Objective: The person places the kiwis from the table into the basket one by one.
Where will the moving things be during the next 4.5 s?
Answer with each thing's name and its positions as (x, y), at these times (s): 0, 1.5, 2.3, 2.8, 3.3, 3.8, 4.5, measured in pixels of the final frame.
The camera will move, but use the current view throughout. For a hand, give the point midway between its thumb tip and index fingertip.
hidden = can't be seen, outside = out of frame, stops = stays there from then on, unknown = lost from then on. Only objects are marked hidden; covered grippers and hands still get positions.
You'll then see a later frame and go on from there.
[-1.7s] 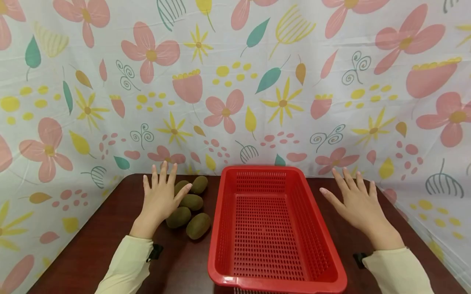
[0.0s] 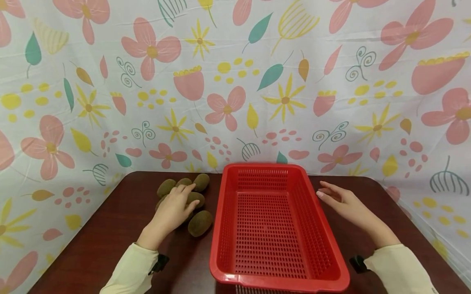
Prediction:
brown kiwi: (200, 223) (202, 223) (203, 225) (202, 222) (198, 212) (200, 191) (232, 173)
left hand: (204, 193) (212, 217) (213, 221) (212, 219) (208, 208) (211, 188) (244, 171)
right hand: (327, 188) (323, 196) stops

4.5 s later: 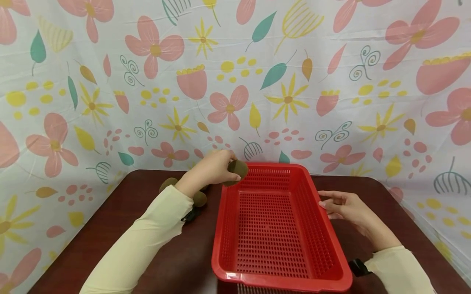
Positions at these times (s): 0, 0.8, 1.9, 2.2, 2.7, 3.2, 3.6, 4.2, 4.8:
brown kiwi: (235, 172) (276, 176) (279, 200) stops
left hand: (246, 170) (287, 177) (291, 200) (290, 200) (288, 195) (281, 184) (271, 166) (237, 160) (212, 182)

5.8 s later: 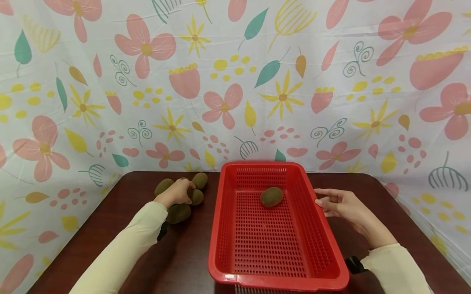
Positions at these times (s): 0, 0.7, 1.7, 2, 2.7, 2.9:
brown kiwi: (193, 198) (194, 197) (194, 191) (196, 183) (222, 166) (234, 163)
left hand: (201, 195) (203, 197) (204, 188) (205, 179) (231, 164) (245, 163)

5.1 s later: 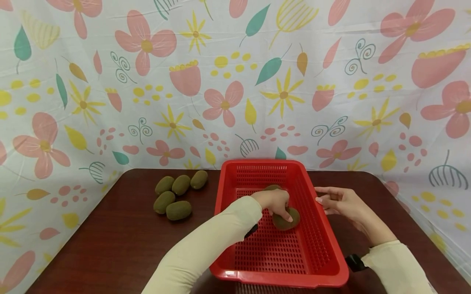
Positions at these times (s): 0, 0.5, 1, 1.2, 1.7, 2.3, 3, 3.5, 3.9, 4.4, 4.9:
brown kiwi: (179, 211) (179, 211) (179, 211) (179, 211) (179, 211) (179, 211) (179, 211) (179, 212) (180, 214) (181, 209) (186, 195)
left hand: (294, 214) (293, 212) (283, 198) (277, 187) (241, 171) (208, 185) (189, 202) (190, 207) (192, 212) (192, 206) (196, 193)

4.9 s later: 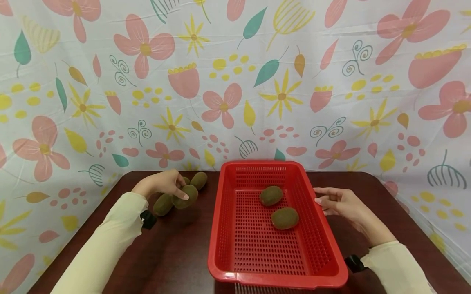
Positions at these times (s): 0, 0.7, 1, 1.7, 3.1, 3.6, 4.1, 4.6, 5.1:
brown kiwi: (185, 197) (204, 179) (221, 175) (265, 194) (295, 254) stops
left hand: (196, 194) (215, 178) (230, 176) (273, 195) (303, 247) (304, 256) (294, 245) (287, 222) (252, 183)

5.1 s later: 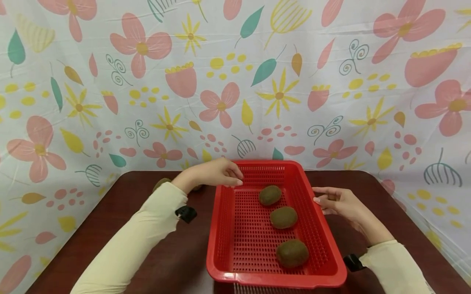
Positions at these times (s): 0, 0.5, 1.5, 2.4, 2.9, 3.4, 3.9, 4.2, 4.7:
brown kiwi: (161, 204) (161, 204) (162, 204) (165, 205) (167, 204) (174, 195) (187, 182) (196, 175) (219, 166)
left hand: (249, 182) (200, 172) (170, 200) (174, 202) (176, 200) (183, 194) (197, 179) (206, 172) (225, 162)

